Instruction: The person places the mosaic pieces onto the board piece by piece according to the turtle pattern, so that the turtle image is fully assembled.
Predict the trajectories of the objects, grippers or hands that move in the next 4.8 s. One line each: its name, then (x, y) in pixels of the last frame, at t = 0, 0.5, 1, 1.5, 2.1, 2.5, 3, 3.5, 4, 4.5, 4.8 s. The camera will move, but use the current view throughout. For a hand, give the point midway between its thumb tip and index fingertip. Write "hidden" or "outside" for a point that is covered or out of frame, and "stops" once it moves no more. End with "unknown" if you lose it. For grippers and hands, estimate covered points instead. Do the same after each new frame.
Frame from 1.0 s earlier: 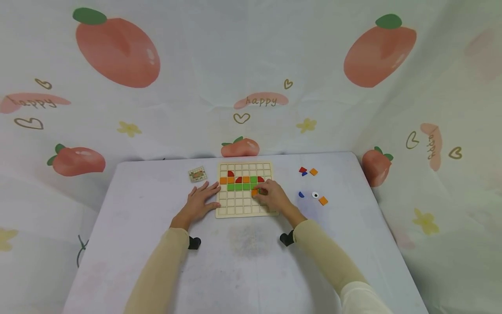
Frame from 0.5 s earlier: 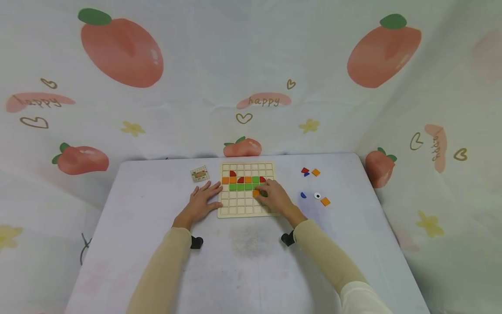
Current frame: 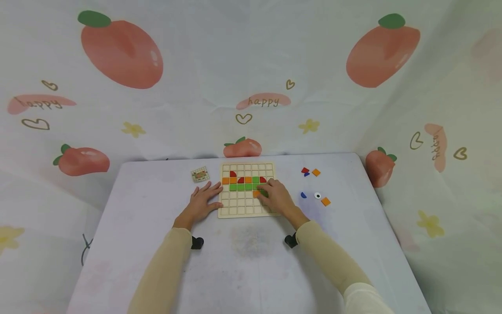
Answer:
blue semicircle tile: (303, 195) (303, 195) (303, 195) (303, 195) (301, 194) (301, 194) (300, 194) (292, 194) (274, 196) (259, 200) (257, 201)
right hand: (255, 193) (270, 187) (292, 189) (301, 194) (300, 197) (299, 196) (298, 196) (290, 196) (272, 198) (256, 202) (255, 203)

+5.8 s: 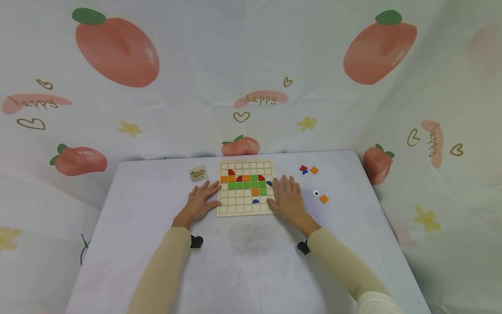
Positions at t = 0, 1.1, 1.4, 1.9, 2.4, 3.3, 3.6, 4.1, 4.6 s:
white eye tile: (316, 193) (315, 191) (315, 191) (304, 186) (287, 180) (239, 171) (230, 172) (224, 170) (223, 172)
right hand: (270, 190) (311, 192) (314, 194) (302, 189) (284, 182) (235, 172) (225, 173) (220, 171) (220, 171)

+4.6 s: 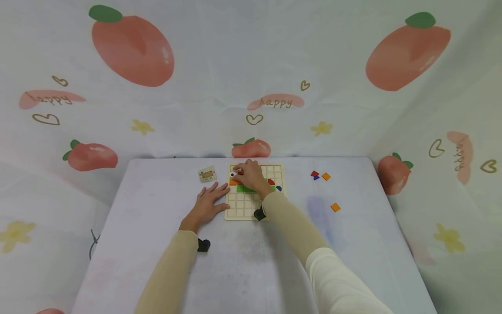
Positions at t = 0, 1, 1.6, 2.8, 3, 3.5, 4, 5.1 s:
orange square tile: (325, 176) (325, 176) (325, 176) (323, 175) (323, 175) (313, 176) (284, 182) (257, 195)
right hand: (230, 173) (240, 168) (277, 171) (321, 175) (322, 175) (309, 175) (277, 184) (250, 198)

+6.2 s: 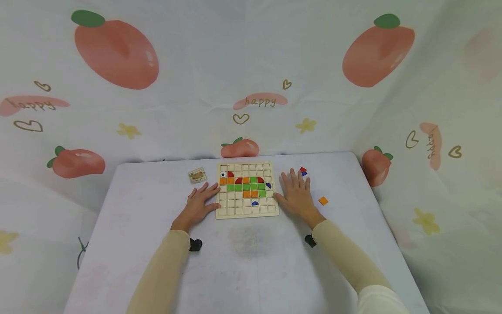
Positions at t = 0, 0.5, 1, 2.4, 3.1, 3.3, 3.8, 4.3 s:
orange square tile: (323, 201) (323, 201) (323, 201) (279, 184) (243, 191) (240, 192) stops
right hand: (277, 184) (306, 190) (322, 199) (277, 186) (239, 194) stops

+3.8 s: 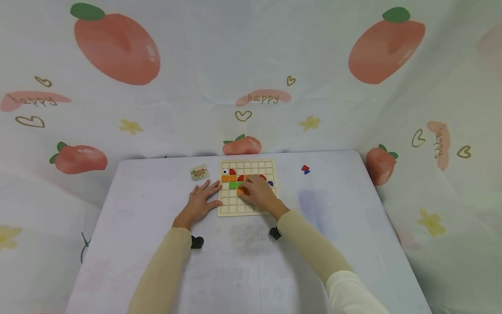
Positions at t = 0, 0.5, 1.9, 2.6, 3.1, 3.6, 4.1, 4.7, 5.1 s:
red quarter-circle tile: (305, 168) (305, 168) (304, 168) (306, 168) (288, 172) (262, 177) (239, 187) (233, 192) (232, 192)
right hand: (237, 194) (240, 192) (300, 167) (302, 171) (281, 173) (255, 180) (234, 191) (229, 195) (233, 189)

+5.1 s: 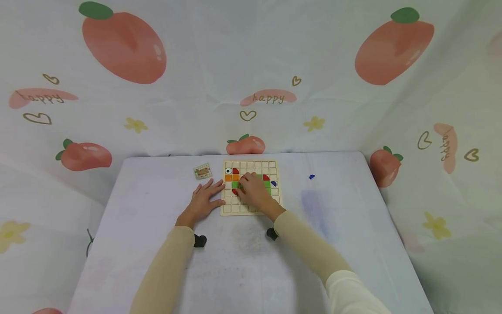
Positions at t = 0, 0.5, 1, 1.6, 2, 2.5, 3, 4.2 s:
blue semicircle tile: (312, 176) (312, 176) (312, 176) (312, 177) (312, 177) (312, 178) (305, 175) (244, 198)
right hand: (236, 188) (255, 177) (280, 175) (305, 177) (312, 178) (313, 179) (305, 178) (243, 200)

